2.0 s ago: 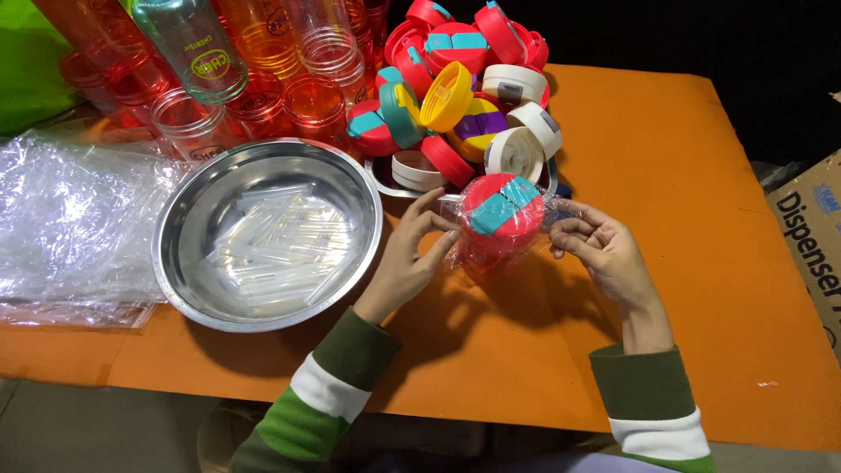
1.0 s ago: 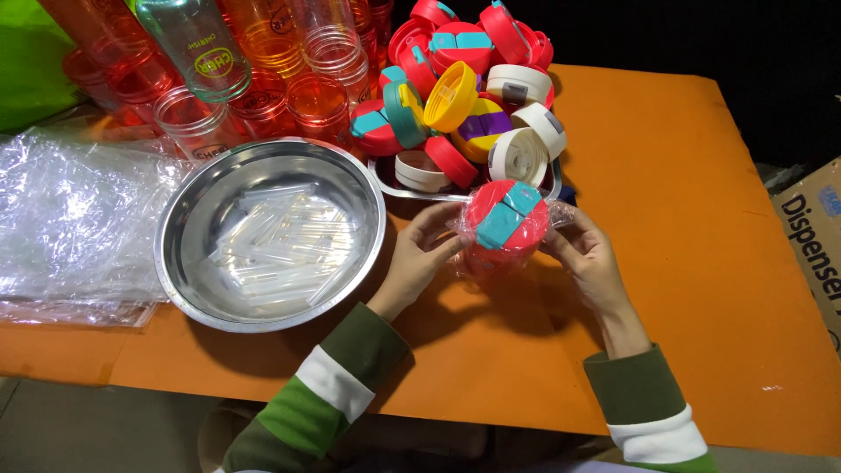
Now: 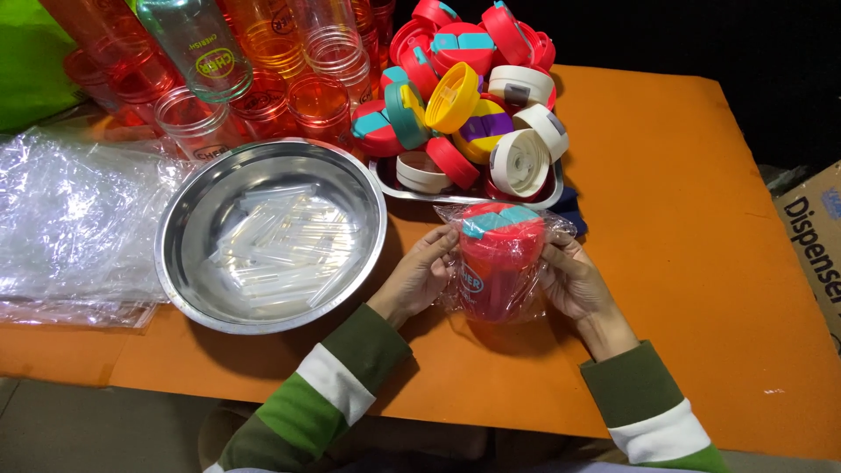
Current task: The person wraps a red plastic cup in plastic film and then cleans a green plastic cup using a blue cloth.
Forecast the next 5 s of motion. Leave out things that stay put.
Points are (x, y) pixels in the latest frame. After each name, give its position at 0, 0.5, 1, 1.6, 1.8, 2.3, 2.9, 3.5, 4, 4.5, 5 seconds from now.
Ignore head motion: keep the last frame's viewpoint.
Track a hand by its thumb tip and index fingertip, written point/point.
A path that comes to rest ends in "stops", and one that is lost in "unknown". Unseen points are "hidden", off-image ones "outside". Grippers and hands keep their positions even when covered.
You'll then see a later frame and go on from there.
red lidded cup in clear plastic wrap: (499, 258) (497, 242) (490, 241) (491, 243) (494, 243) (491, 253) (485, 261) (487, 266) (487, 273) (498, 274) (488, 234)
left hand: (461, 229)/(461, 227) (455, 225)/(467, 218) (497, 282)/(453, 216) (497, 285)/(453, 215) (488, 280)/(457, 217) (471, 267)/(457, 211) (459, 247)/(461, 204) (469, 253)/(467, 213) (450, 239)/(464, 219) (464, 243)/(472, 222) (470, 243)/(451, 213)
right hand: (543, 246)/(542, 239) (538, 237)/(540, 228) (529, 245)/(532, 241) (525, 284)/(525, 218) (506, 280)/(523, 245) (512, 264)/(517, 250) (519, 256)/(518, 256) (525, 259)/(521, 245) (533, 266)/(537, 249) (541, 249)/(539, 234) (507, 269)/(555, 202)

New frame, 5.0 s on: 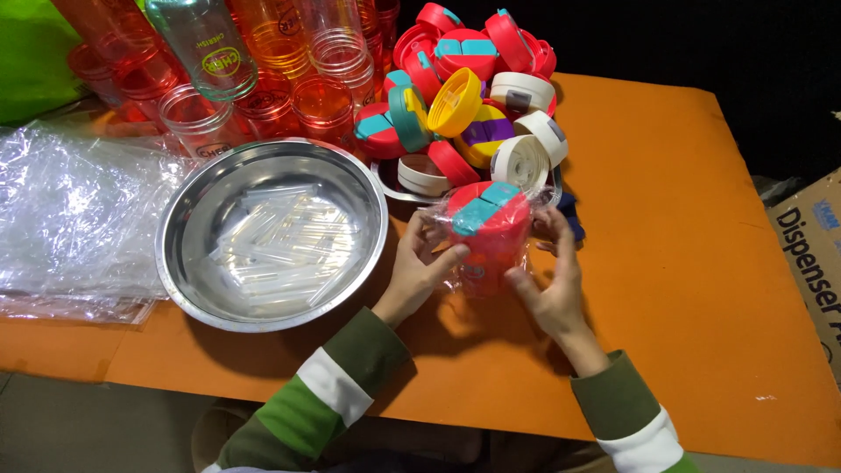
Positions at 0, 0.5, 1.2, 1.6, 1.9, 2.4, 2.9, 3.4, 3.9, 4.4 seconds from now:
red lidded cup in clear plastic wrap: (488, 235) (545, 226) (646, 153) (618, 132) (609, 115) (605, 109) stops
left hand: (469, 245)/(451, 215) (512, 256)/(500, 197) (515, 163)/(494, 104) (516, 167)/(498, 111) (515, 169)/(497, 116) (517, 172)/(495, 119) (520, 172)/(493, 118) (533, 196)/(494, 140) (494, 235)/(475, 188) (428, 166)/(389, 107)
right hand: (505, 271)/(553, 206) (501, 267)/(578, 217) (599, 175)/(680, 155) (579, 160)/(645, 148) (571, 142)/(637, 135) (572, 135)/(627, 127) (607, 145)/(657, 134) (568, 177)/(583, 156) (500, 218)/(514, 187) (468, 169)/(480, 141)

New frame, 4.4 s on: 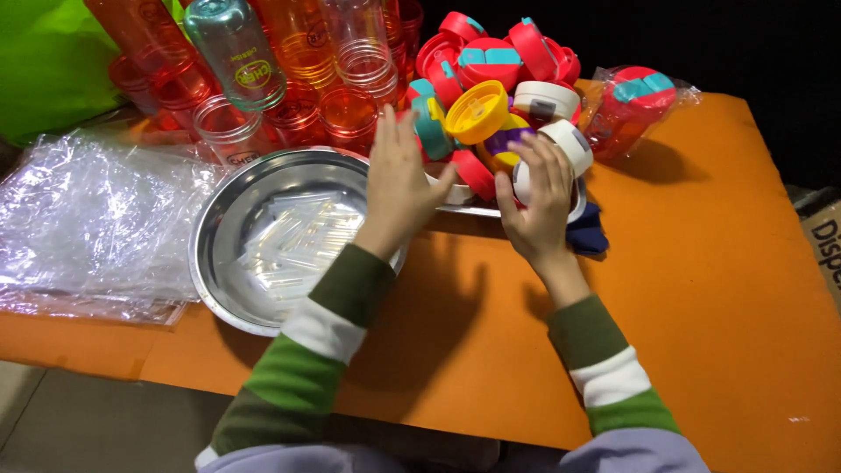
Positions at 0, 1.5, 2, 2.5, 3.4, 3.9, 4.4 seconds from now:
green transparent plastic cup: (235, 54) (273, 74) (395, 173) (474, 202) (489, 232) (502, 241) (492, 242)
dark blue cloth: (587, 231) (587, 231) (587, 231) (587, 231) (635, 217) (602, 230) (557, 249)
left hand: (454, 170)/(418, 111) (327, 98)/(217, 80) (433, 210)/(349, 153) (500, 236)/(439, 176) (501, 273)/(460, 199) (503, 283)/(478, 211) (506, 285)/(489, 216)
right hand: (496, 173)/(509, 146) (476, 181)/(482, 159) (499, 214)/(503, 188) (603, 222)/(609, 200) (637, 216)/(641, 226) (603, 226)/(605, 210) (571, 256)/(568, 230)

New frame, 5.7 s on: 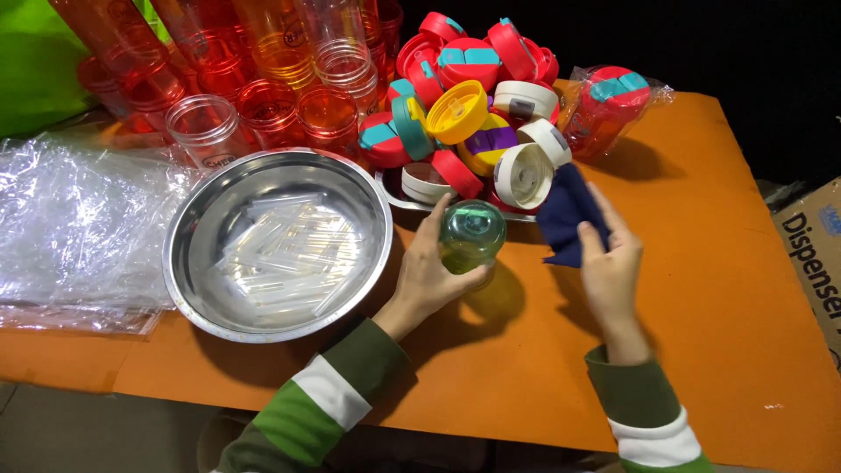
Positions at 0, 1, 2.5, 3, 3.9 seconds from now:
green transparent plastic cup: (469, 238) (462, 255) (477, 269) (475, 254) (480, 251)
dark blue cloth: (569, 217) (478, 244) (487, 244) (484, 263) (514, 265)
left hand: (489, 269)/(447, 192) (448, 236)/(441, 212) (464, 240)/(484, 231) (456, 231)/(467, 209) (446, 244)/(461, 214)
right hand: (580, 226)/(585, 187) (502, 294)/(471, 254) (489, 305)/(466, 245) (461, 348)/(453, 268) (494, 312)/(516, 229)

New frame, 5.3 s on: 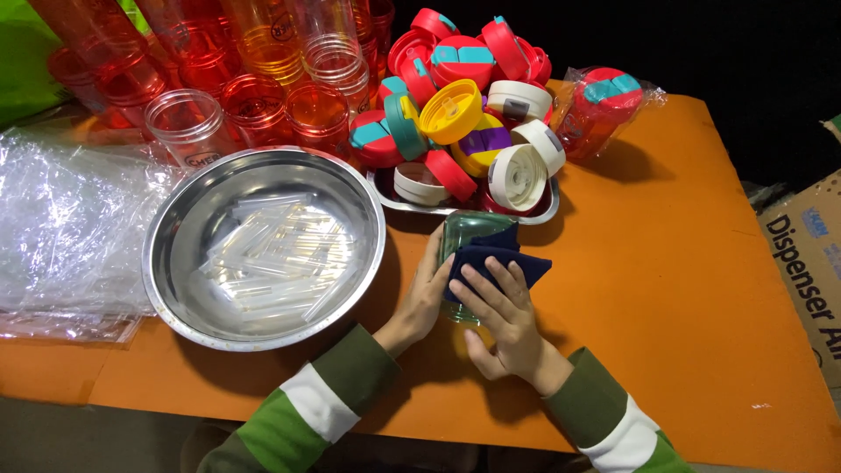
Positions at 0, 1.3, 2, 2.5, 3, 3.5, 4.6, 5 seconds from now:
green transparent plastic cup: (476, 265) (467, 254) (459, 256) (476, 275) (482, 267) (450, 244) (480, 254) (456, 226)
dark blue cloth: (497, 265) (493, 243) (480, 257) (515, 242) (516, 239) (476, 256) (521, 235) (481, 258)
left hand: (452, 254)/(455, 213) (459, 251)/(442, 220) (454, 247)/(446, 218) (472, 265)/(478, 236) (461, 259)/(466, 223) (434, 232)/(426, 196) (473, 266)/(459, 201) (435, 234)/(422, 183)
right hand: (465, 332)/(451, 287) (497, 330)/(481, 241) (477, 351)/(475, 252) (507, 328)/(517, 231) (523, 303)/(521, 223) (468, 355)/(472, 265) (507, 304)/(525, 232) (469, 346)/(479, 256)

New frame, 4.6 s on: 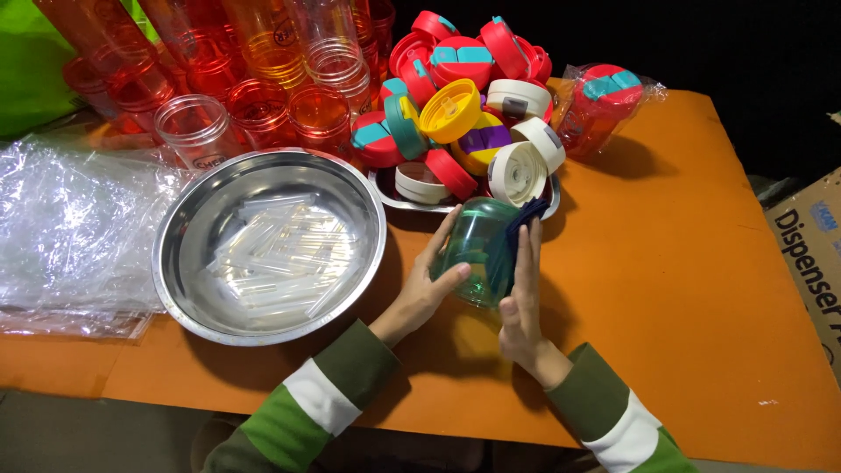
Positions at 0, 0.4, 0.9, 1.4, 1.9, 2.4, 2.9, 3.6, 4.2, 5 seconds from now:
green transparent plastic cup: (480, 251) (456, 224) (459, 235) (464, 238) (477, 246) (491, 278) (484, 258) (480, 271) (478, 269) (466, 283)
dark blue cloth: (520, 233) (481, 255) (477, 244) (486, 241) (511, 225) (517, 243) (525, 248) (504, 255) (505, 259) (485, 270)
left hand: (473, 263)/(459, 199) (435, 231)/(423, 181) (435, 241)/(431, 192) (427, 235)/(441, 206) (471, 268)/(476, 227) (473, 278)/(488, 236) (449, 247)/(452, 232) (466, 286)/(448, 237) (456, 264)/(449, 234) (457, 249)/(455, 232)
right hand: (506, 300)/(525, 229) (469, 342)/(480, 253) (465, 353)/(469, 258) (466, 363)/(476, 263) (474, 292)/(512, 232) (507, 301)/(483, 255) (528, 265)/(531, 222) (535, 249)/(498, 236) (471, 321)/(461, 278) (445, 322)/(442, 283)

